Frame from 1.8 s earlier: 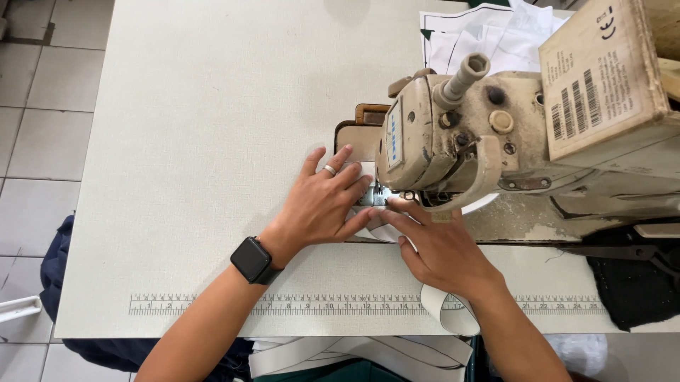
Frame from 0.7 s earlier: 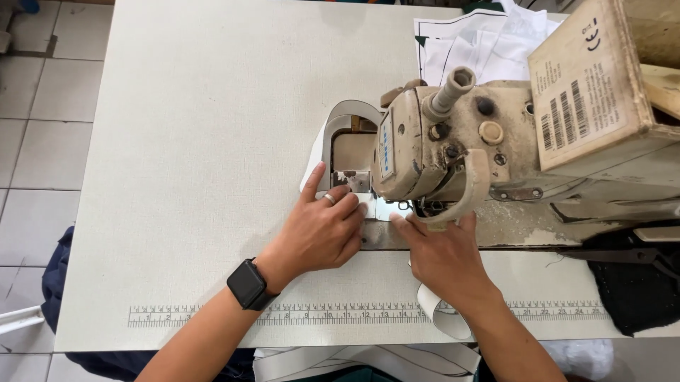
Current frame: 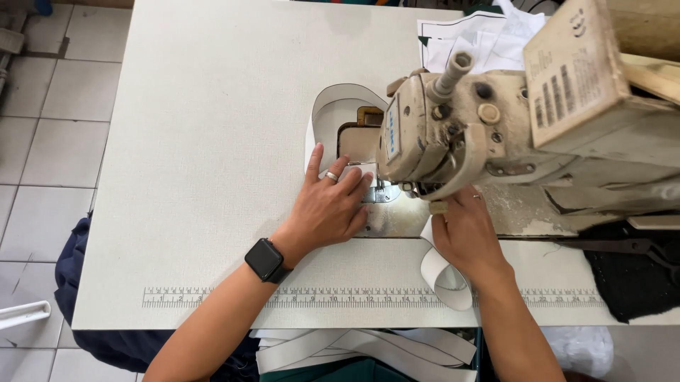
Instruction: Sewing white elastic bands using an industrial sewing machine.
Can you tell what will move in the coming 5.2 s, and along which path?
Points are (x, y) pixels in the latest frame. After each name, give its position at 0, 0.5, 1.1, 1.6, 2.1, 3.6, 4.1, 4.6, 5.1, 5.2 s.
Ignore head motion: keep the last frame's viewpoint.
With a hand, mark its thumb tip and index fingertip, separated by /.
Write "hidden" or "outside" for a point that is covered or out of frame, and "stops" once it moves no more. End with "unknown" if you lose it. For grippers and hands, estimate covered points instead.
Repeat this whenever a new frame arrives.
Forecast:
white elastic band: (324, 103) (308, 119) stops
white elastic band: (444, 276) (460, 378) (359, 366) (390, 335) (401, 326) (537, 218) stops
white elastic band: hidden hidden hidden hidden hidden (397, 344) (431, 379) (365, 371) (383, 361) (384, 352)
left hand: (365, 207)/(370, 180) outside/(452, 327) outside/(357, 351) (283, 344)/(278, 323) (303, 350)/(289, 325) (355, 352)/(354, 349) outside (138, 379)/(132, 345) (293, 322)/(300, 300) (339, 340)/(324, 288)
right hand: (443, 209)/(429, 201) outside/(481, 297) outside/(402, 336) (510, 349)/(505, 307) (516, 308)/(538, 312) outside outside outside/(562, 357) (475, 298)/(459, 297) (466, 284)/(461, 306)

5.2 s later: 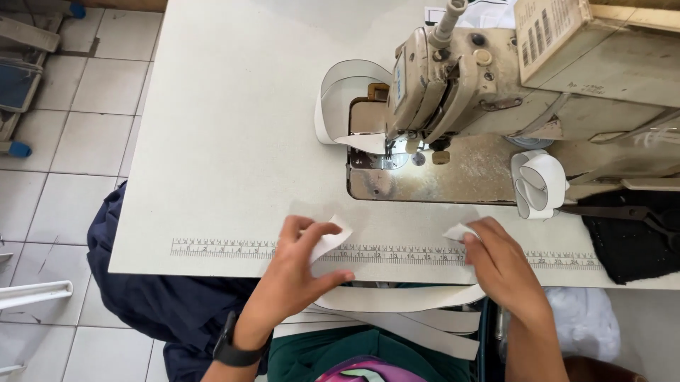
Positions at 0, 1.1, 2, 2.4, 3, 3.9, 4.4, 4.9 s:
white elastic band: (324, 95) (324, 95) (324, 95) (324, 95) (324, 95) (323, 101) (333, 183) (342, 205)
white elastic band: (393, 299) (396, 202) (390, 202) (384, 195) (365, 194) (371, 148) stops
black scissors: (633, 213) (633, 213) (633, 213) (633, 213) (633, 213) (608, 219) (621, 229) (442, 207)
left hand: (353, 277)/(339, 234) (391, 180)/(390, 177) (394, 180)/(392, 180) (387, 160)/(380, 173) (391, 171)/(379, 170) (377, 156)/(367, 156) (369, 167)/(360, 162) (359, 175)/(356, 167)
right hand: (470, 235)/(465, 257) (415, 162)/(421, 167) (401, 180)/(416, 162) (402, 187)/(398, 164) (406, 174)/(396, 153) (598, 227)/(609, 194) (604, 223)/(599, 207) (393, 186)/(403, 187)

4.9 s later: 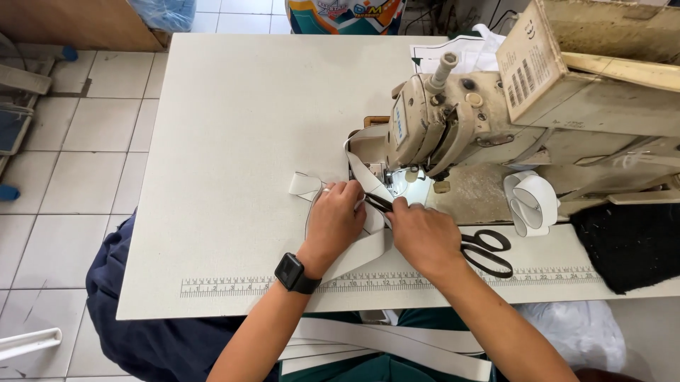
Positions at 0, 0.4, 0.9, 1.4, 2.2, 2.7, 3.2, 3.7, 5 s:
white elastic band: (345, 236) (344, 235) (338, 242) (348, 248) (359, 248) (362, 249) (498, 207) (496, 236) (496, 236)
white elastic band: (377, 186) (377, 186) (377, 186) (417, 193) (365, 160) (353, 158) (354, 157) (369, 171) (385, 217)
black scissors: (441, 231) (442, 230) (554, 271) (626, 229) stops
left hand: (360, 206)/(358, 199) (358, 205)/(357, 200) (351, 209)/(357, 188) (385, 216)/(386, 196) (384, 205)/(384, 190) (380, 204)/(372, 199) (389, 197)/(391, 193) (394, 211)/(386, 208) (375, 192)/(379, 175)
right hand: (395, 215)/(403, 215) (397, 214)/(403, 214) (501, 235)/(502, 233) (537, 238)/(537, 225) (400, 204)/(391, 190) (397, 253)/(389, 231) (520, 221)/(525, 211) (411, 239)/(398, 223) (405, 217)/(406, 195)

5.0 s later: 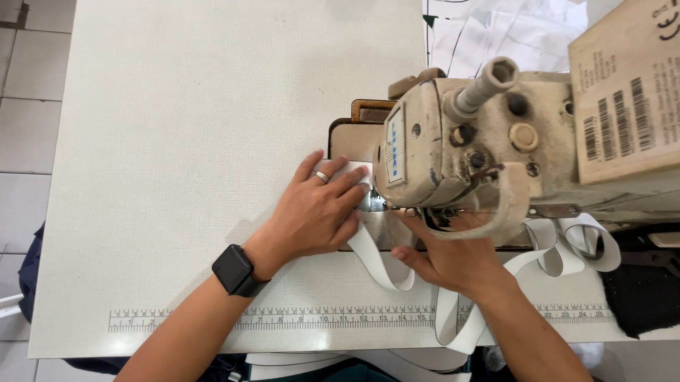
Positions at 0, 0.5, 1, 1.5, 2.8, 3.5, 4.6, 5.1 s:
white elastic band: (370, 249) (359, 179) (350, 174) (347, 156) (312, 200) (286, 207) (386, 241) (358, 183)
left hand: (359, 214)/(366, 188) (373, 248)/(376, 221) (363, 242)/(371, 220) (356, 226)/(371, 202) (371, 263)/(363, 221) (365, 221)/(366, 199) (345, 219)/(364, 205) (358, 236)/(366, 220)
right hand: (395, 249)/(399, 215) (387, 277)/(386, 224) (384, 249)/(382, 214) (390, 238)/(391, 209) (397, 250)/(397, 219) (401, 233)/(400, 215) (418, 260)/(438, 240) (387, 277)/(396, 227)

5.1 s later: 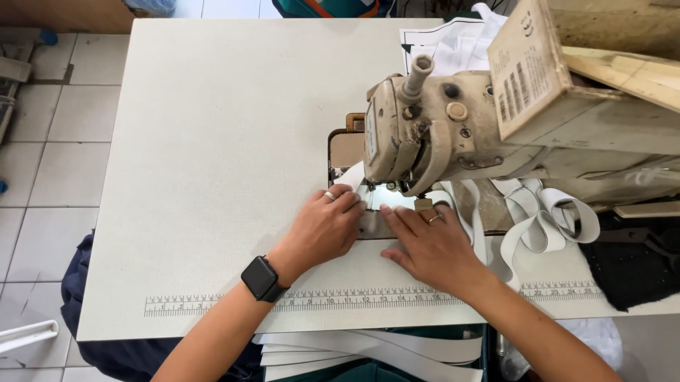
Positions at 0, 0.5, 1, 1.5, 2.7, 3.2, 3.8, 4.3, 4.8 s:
white elastic band: (353, 178) (353, 167) (345, 154) (342, 162) stops
white elastic band: hidden hidden hidden (408, 374) outside outside outside (404, 287) (371, 260)
left hand: (354, 222)/(361, 210) (351, 209)/(360, 201) (346, 197)/(360, 179) (375, 377)/(375, 376) (348, 357)/(352, 363) outside (191, 305)/(219, 286) (361, 220)/(364, 203) (374, 219)/(374, 215)
right hand: (379, 252)/(385, 210) (380, 229)/(381, 191) (416, 284)/(408, 251) outside outside outside (471, 273)/(462, 254) (411, 209)/(427, 218) (383, 216)/(409, 188)

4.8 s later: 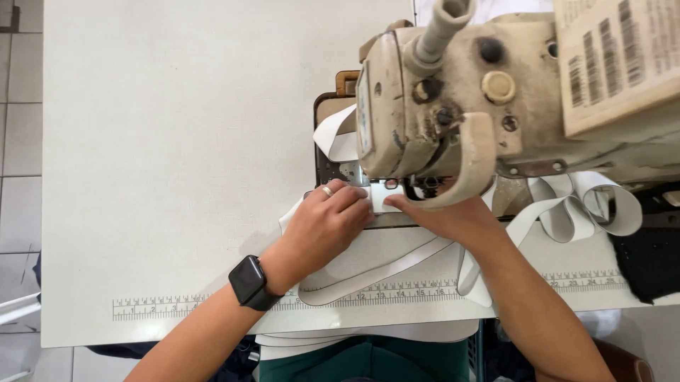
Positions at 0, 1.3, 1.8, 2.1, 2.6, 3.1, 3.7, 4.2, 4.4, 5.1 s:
white elastic band: (510, 231) (510, 231) (510, 231) (491, 245) (298, 254) (219, 58) (219, 58) hidden hidden hidden
white elastic band: (335, 135) (335, 135) (335, 135) (335, 135) (335, 135) (335, 135) (335, 135) (250, 147) (249, 180) (241, 194)
white elastic band: (367, 278) (349, 286) (336, 259) (339, 255) outside outside (385, 320) (374, 244) stops
black scissors: (659, 227) (659, 227) (659, 227) (659, 227) (659, 227) (659, 227) (659, 227) (667, 215) (670, 211) (430, 257)
left hand: (372, 210)/(372, 205) (361, 188)/(353, 199) (357, 196)/(351, 190) (349, 186)/(356, 175) (270, 210)/(278, 193) (286, 106)/(288, 87) (355, 234)/(345, 227) (334, 209)/(322, 189) (330, 211)/(326, 195) (330, 197)/(328, 193)
right hand: (382, 206)/(414, 168) (379, 226)/(374, 184) (391, 216)/(383, 182) (477, 306)/(485, 252) outside/(500, 345) (470, 316)/(475, 288) (549, 357)/(535, 325) (653, 241)/(636, 207) (651, 221)/(645, 209) (393, 259)/(395, 244)

